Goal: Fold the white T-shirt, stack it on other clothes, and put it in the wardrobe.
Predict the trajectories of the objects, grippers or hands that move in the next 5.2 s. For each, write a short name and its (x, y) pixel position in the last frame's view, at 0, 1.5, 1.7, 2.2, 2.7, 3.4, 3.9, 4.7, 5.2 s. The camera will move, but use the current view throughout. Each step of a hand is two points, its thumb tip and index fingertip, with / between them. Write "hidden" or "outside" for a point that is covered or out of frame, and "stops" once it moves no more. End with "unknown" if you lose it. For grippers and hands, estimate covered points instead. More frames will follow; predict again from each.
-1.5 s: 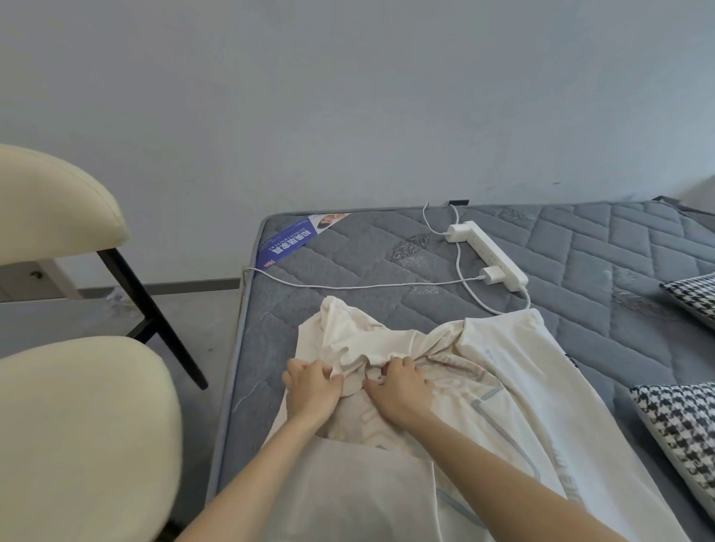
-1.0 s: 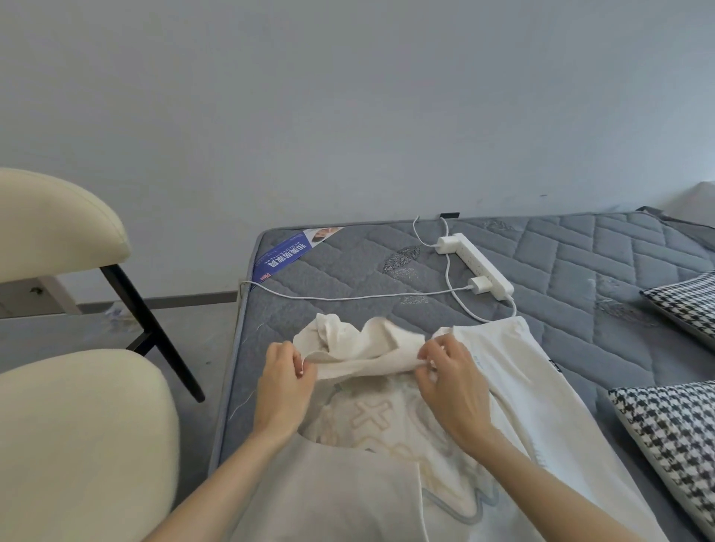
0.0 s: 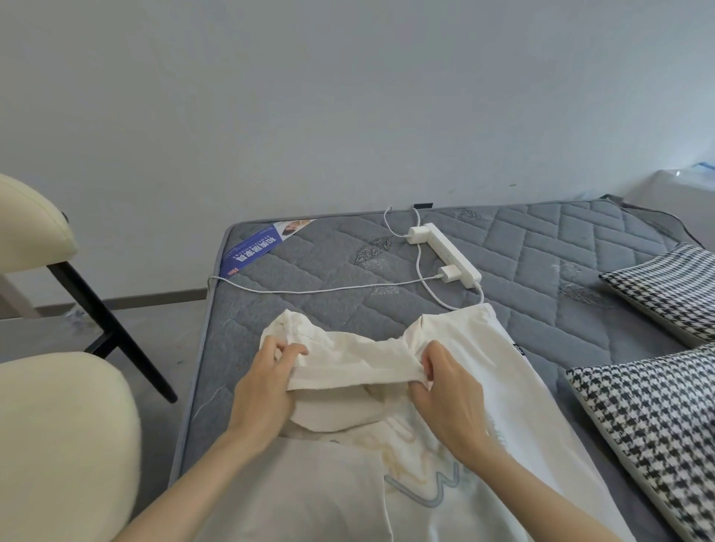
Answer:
white T-shirt: (391, 441) (384, 413) (373, 418) (364, 426) (368, 424) (512, 439) hidden hidden outside
left hand: (276, 385)/(306, 356) (296, 342)/(275, 319) (291, 360)/(253, 341) (269, 444)/(243, 415) (265, 452)/(236, 448) (396, 255)/(361, 281) unknown
right hand: (419, 379)/(429, 374) (400, 353)/(401, 324) (349, 332)/(341, 313) (294, 344)/(264, 320) (314, 307)/(310, 303) (703, 173)/(703, 130) unknown

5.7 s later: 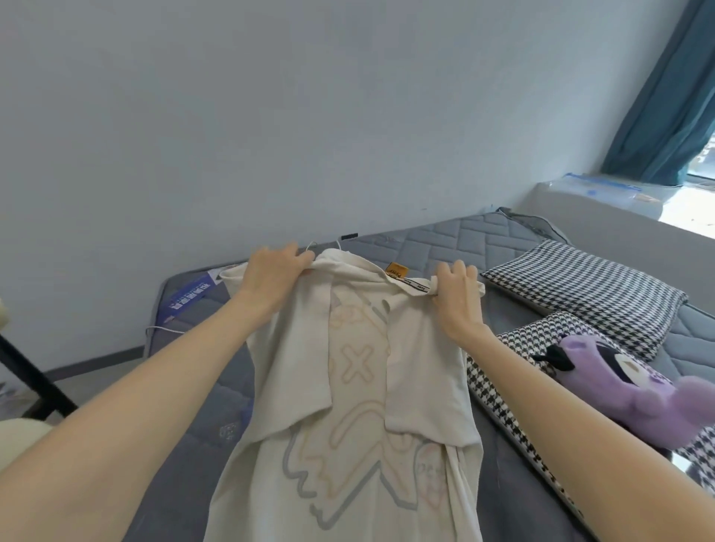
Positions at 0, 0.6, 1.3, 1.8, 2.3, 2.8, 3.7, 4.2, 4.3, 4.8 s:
white T-shirt: (352, 425) (349, 534) outside outside outside outside outside outside outside outside
left hand: (282, 266)/(296, 260) (314, 391)/(311, 371) (287, 528)/(275, 512) (275, 417)/(265, 429) (243, 413)/(240, 423) (303, 465)/(296, 413) outside/(241, 518) outside outside outside/(310, 525)
right hand: (451, 286)/(444, 280) (436, 376)/(444, 370) outside (448, 438)/(454, 462) (470, 443)/(467, 444) (422, 482)/(418, 445) (463, 501)/(450, 478) outside outside outside/(354, 520)

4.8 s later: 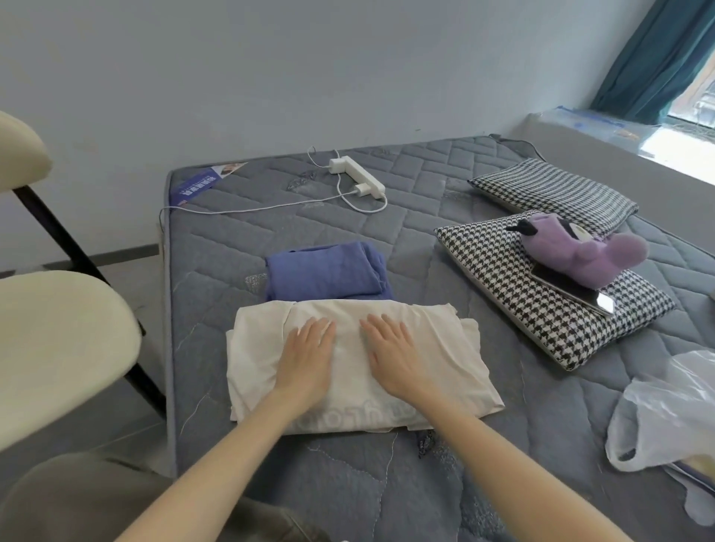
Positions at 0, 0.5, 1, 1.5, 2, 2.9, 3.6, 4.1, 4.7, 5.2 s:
white T-shirt: (352, 367) (354, 365) (351, 369) (349, 365) (353, 370) (350, 370) (359, 367) (355, 369) (355, 374) (333, 382)
left hand: (324, 348)/(332, 315) (268, 319)/(268, 304) (225, 303)/(232, 318) (284, 294)/(283, 281) (352, 349)/(348, 330) (386, 362)/(372, 328) (344, 359)/(335, 330) (283, 362)/(269, 337) (269, 378)/(243, 391) (210, 369)/(209, 384)
right hand: (374, 345)/(364, 317) (395, 328)/(393, 320) (320, 303)/(324, 306) (395, 297)/(394, 291) (453, 299)/(451, 310) (465, 329)/(466, 340) (397, 344)/(392, 321) (418, 352)/(422, 327) (339, 321)/(352, 303) (305, 330)/(317, 327)

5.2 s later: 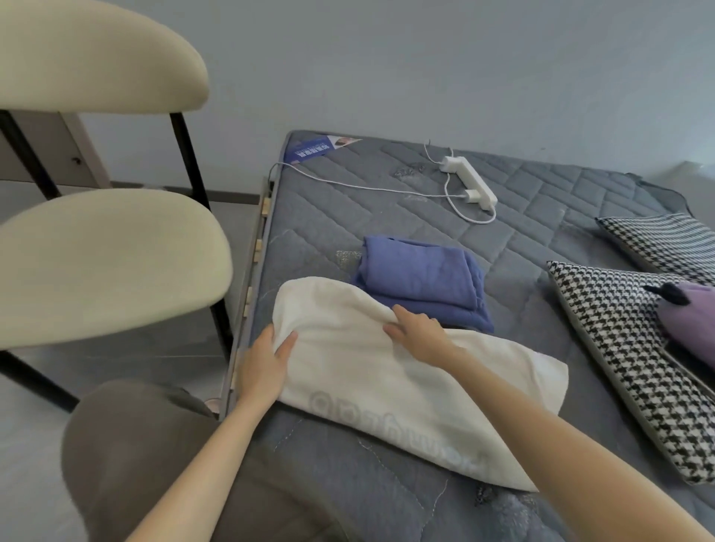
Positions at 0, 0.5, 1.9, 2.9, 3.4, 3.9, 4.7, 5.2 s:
white T-shirt: (402, 386) (373, 385) (292, 218) (346, 330) (344, 358) (322, 345) (342, 362) (334, 363)
left hand: (292, 329)/(285, 342) (302, 406)/(300, 321) (197, 133)/(241, 100) (316, 370)/(342, 359) (277, 351)/(296, 359) (242, 309)/(263, 325) (310, 331)/(302, 342) (276, 331)/(265, 354)
right hand: (387, 322)/(400, 324) (339, 314)/(354, 315) (346, 99)/(329, 114) (409, 286)/(402, 306) (388, 310)/(375, 306) (346, 300)/(351, 273) (381, 306)/(386, 316) (372, 300)/(376, 310)

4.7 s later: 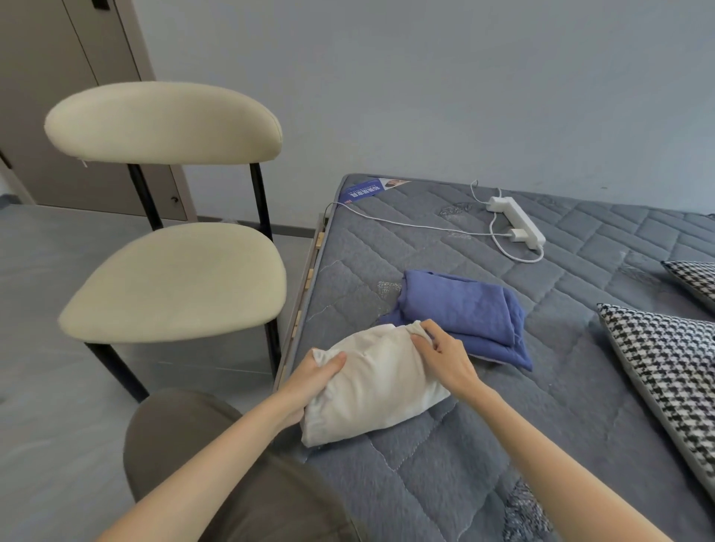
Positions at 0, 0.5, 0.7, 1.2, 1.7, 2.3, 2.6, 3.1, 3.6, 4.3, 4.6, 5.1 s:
white T-shirt: (374, 382) (366, 383) (355, 378) (352, 378) (355, 377) (352, 379) (354, 380) (338, 360) (414, 271) (457, 293) (457, 302) (453, 303)
left hand: (347, 350)/(339, 361) (318, 347)/(307, 368) (305, 341)/(308, 359) (293, 346)/(278, 337) (336, 366)/(330, 341) (317, 375)/(295, 355) (317, 377)/(294, 356) (290, 342)/(281, 328) (371, 243)/(363, 229) (439, 262)/(429, 256) (444, 282)/(443, 267) (436, 281)/(411, 261)
right hand: (414, 334)/(417, 343) (405, 327)/(409, 338) (396, 317)/(393, 323) (399, 322)/(397, 321) (364, 360)/(355, 336) (376, 351)/(390, 325) (384, 351)/(396, 326) (367, 332)/(380, 315) (450, 253)/(462, 239) (484, 279)/(483, 261) (468, 290)/(470, 275) (477, 290)/(511, 278)

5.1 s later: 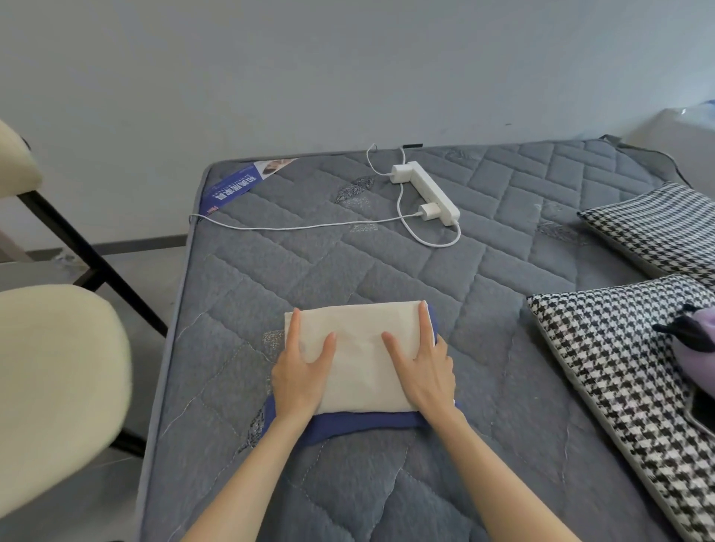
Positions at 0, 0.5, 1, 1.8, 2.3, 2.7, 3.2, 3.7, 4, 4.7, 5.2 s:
white T-shirt: (360, 358) (362, 354) (351, 382) outside hidden hidden hidden hidden hidden hidden hidden
folded blue clothes: (357, 424) (358, 417) (348, 467) outside hidden hidden hidden hidden hidden hidden hidden
left hand: (331, 332)/(294, 307) (341, 329)/(300, 301) (325, 353)/(285, 318) outside unknown
right hand: (386, 332)/(427, 301) (385, 328)/(414, 303) (379, 352)/(412, 319) outside/(53, 292) unknown

